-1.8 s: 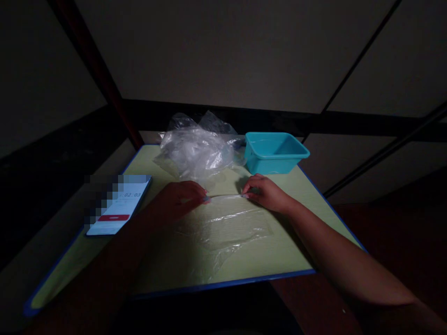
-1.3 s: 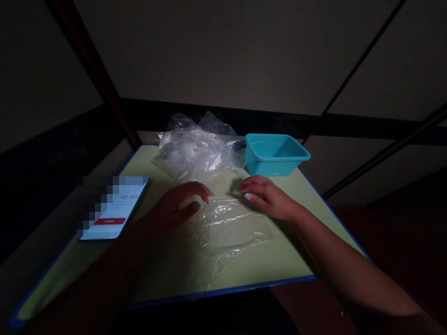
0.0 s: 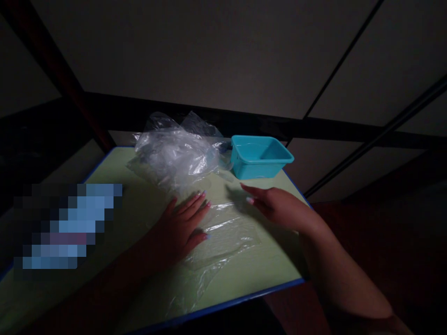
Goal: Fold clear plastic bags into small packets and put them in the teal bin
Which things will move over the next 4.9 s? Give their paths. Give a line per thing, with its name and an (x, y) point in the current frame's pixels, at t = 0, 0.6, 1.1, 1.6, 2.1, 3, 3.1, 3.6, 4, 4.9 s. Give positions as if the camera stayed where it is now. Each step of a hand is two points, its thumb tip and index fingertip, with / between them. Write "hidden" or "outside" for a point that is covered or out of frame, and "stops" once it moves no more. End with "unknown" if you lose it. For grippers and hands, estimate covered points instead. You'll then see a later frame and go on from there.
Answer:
clear plastic bag: (205, 236) (208, 236) (207, 236) (207, 235) (208, 235) (208, 232) (207, 233) (205, 222) (205, 222) (201, 229)
left hand: (206, 232)/(212, 206) (206, 236)/(208, 204) (206, 236)/(213, 208) (211, 245)/(217, 214) (213, 248)/(217, 215) (201, 221)/(202, 199) (190, 204)/(190, 190) (176, 200)/(164, 207) (181, 214)/(170, 213) (196, 250)/(193, 242)
right hand: (249, 203)/(239, 188) (237, 239)/(234, 207) (239, 233)/(239, 205) (238, 230)/(237, 203) (235, 232)/(236, 201) (217, 233)/(213, 202) (220, 229)/(215, 201) (227, 215)/(224, 191) (225, 214)/(222, 188) unknown

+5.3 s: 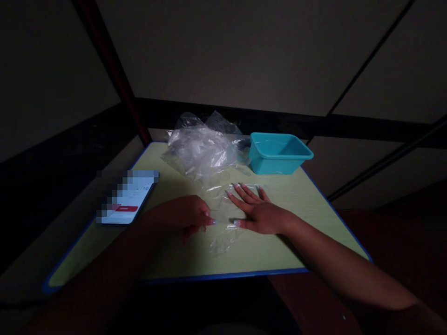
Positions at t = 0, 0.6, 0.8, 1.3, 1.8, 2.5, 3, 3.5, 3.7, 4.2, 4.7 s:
left hand: (217, 225)/(203, 230) (210, 187)/(208, 178) (226, 213)/(229, 186) (213, 207)/(210, 182) (226, 216)/(224, 186) (214, 195)/(217, 178) (215, 193)/(217, 175) (224, 225)/(216, 209) (222, 224)/(214, 212) (222, 224)/(216, 219) (219, 204)/(211, 210)

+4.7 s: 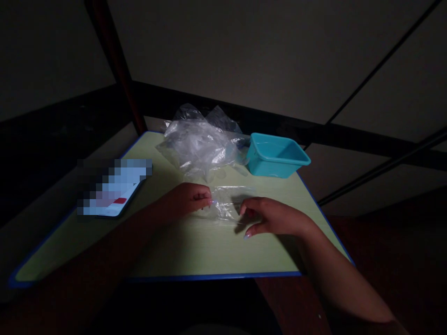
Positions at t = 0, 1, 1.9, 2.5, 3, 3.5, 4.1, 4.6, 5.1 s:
left hand: (213, 203)/(205, 208) (207, 192)/(197, 198) (205, 191)/(193, 198) (205, 212)/(197, 214) (206, 203)/(197, 208) (211, 201)/(199, 206) (205, 196)/(195, 204) stops
right hand: (245, 237)/(242, 219) (251, 230)/(250, 218) (253, 217)/(254, 218) (259, 225)/(256, 224) (255, 242)/(254, 221) (253, 230)/(254, 225) (260, 224)/(257, 225) (260, 222)/(259, 219) (260, 220)/(257, 224)

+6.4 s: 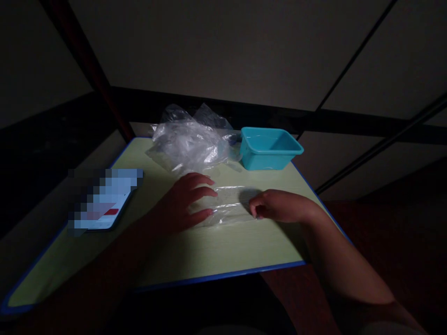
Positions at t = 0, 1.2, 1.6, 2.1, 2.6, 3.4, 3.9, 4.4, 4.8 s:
left hand: (210, 207)/(214, 194) (215, 224)/(203, 220) (208, 204)/(201, 208) (210, 225)/(202, 227) (205, 205)/(202, 209) (204, 191)/(202, 188) (202, 218)/(192, 209) (202, 200)/(196, 204) (202, 189)/(199, 190)

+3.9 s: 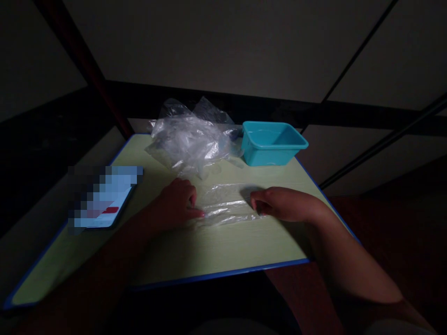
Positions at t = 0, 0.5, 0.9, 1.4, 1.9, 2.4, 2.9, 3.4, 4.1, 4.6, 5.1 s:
left hand: (203, 215)/(193, 206) (203, 197)/(197, 202) (203, 186)/(200, 188) (203, 216)/(192, 211) (205, 209)/(194, 214) (204, 195)/(199, 199) (202, 194)/(197, 198) (200, 193)/(195, 196) (190, 222)/(183, 223) (195, 218)/(184, 201) (255, 223)/(245, 197)
right hand: (264, 211)/(259, 215) (263, 211)/(259, 215) (265, 212)/(259, 214) (266, 212)/(260, 215) (264, 212)/(259, 215) (263, 211)/(258, 214) (238, 214)/(230, 190) (224, 242)/(210, 209) (220, 246)/(206, 215) (220, 247)/(206, 215) (225, 240)/(205, 215)

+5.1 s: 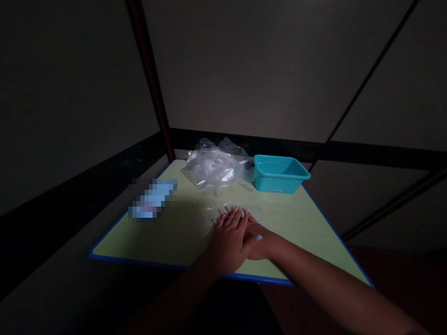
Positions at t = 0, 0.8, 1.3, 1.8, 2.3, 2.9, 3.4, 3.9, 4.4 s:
clear plastic bag: (225, 221) (223, 216) (232, 218) (231, 214) (229, 212) (225, 215) (226, 213) stops
left hand: (255, 236)/(250, 213) (217, 234)/(211, 214) (220, 227)/(216, 206) (235, 229)/(232, 205) (212, 240)/(220, 230) (204, 246)/(211, 233) (208, 230)/(212, 224) (209, 213)/(209, 215) (211, 202)/(209, 203)
right hand: (229, 249)/(216, 224) (237, 248)/(232, 220) (254, 238)/(253, 211) (237, 226)/(238, 201) (243, 245)/(231, 226) (240, 253)/(227, 240) (247, 228)/(244, 224) (247, 227)/(250, 229) (254, 221)/(257, 225)

